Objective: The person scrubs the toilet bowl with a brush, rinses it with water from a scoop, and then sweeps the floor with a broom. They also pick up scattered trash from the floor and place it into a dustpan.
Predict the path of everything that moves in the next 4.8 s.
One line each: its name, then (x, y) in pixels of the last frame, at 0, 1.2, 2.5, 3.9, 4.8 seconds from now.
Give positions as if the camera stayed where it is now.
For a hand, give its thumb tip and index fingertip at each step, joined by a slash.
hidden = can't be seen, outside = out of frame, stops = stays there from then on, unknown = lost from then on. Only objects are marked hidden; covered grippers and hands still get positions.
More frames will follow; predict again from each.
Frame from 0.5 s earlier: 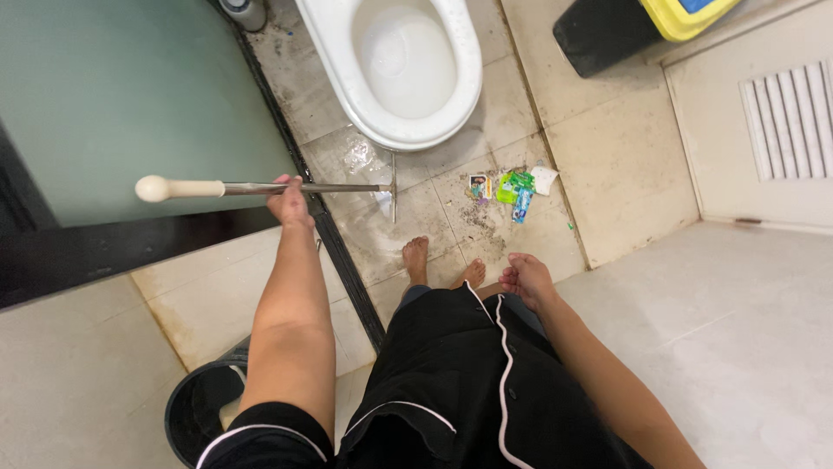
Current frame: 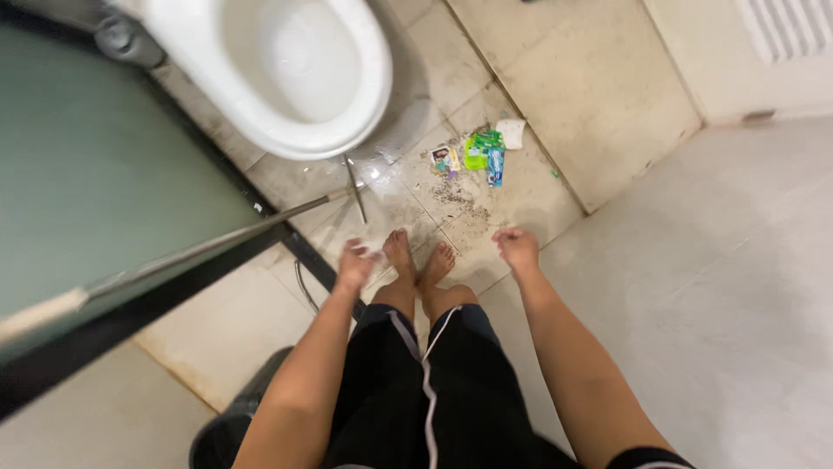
bunch of colorful empty sachets: (476, 152) (473, 152) (470, 152) (386, 161) (388, 179)
left hand: (378, 253)/(360, 238) (423, 166)/(420, 164) (445, 162)/(444, 163) (387, 164)/(376, 158) (389, 183)/(382, 177)
right hand: (500, 236)/(494, 235) (479, 160)/(477, 156) (484, 152)/(489, 148) (449, 179)/(445, 177) (456, 181)/(448, 175)

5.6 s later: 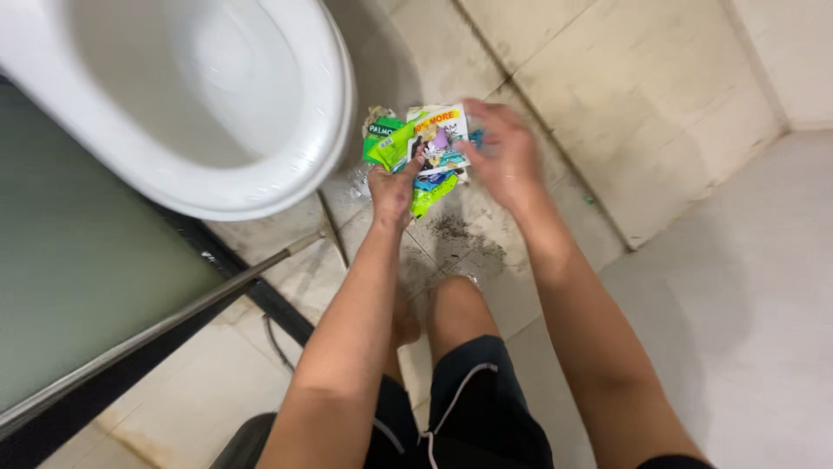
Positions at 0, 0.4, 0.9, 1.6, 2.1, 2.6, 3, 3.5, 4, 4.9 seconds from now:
long-handled floor squeegee: (182, 314) (182, 314) (182, 314) (182, 314) (182, 314) (182, 314) (182, 314) (182, 314) (182, 314) (392, 294)
bunch of colorful empty sachets: (420, 151) outside outside outside outside outside outside hidden hidden hidden
small brown scrap of trash: (377, 115) (345, 63) (345, 63) (345, 63) (343, 102) outside hidden hidden hidden hidden
left hand: (423, 157)/(417, 144) outside outside (405, 179)/(394, 178) (362, 306)/(353, 298) (361, 273)/(351, 261) (434, 181)/(419, 178) (367, 275)/(350, 275) (182, 380)/(174, 391) (386, 373)/(347, 342)
right hand: (466, 148)/(471, 107) (720, 121)/(721, 97) outside (499, 40)/(493, 40) (342, 126)/(345, 102) outside outside outside (555, 94)/(547, 90) (383, 377)/(387, 372)

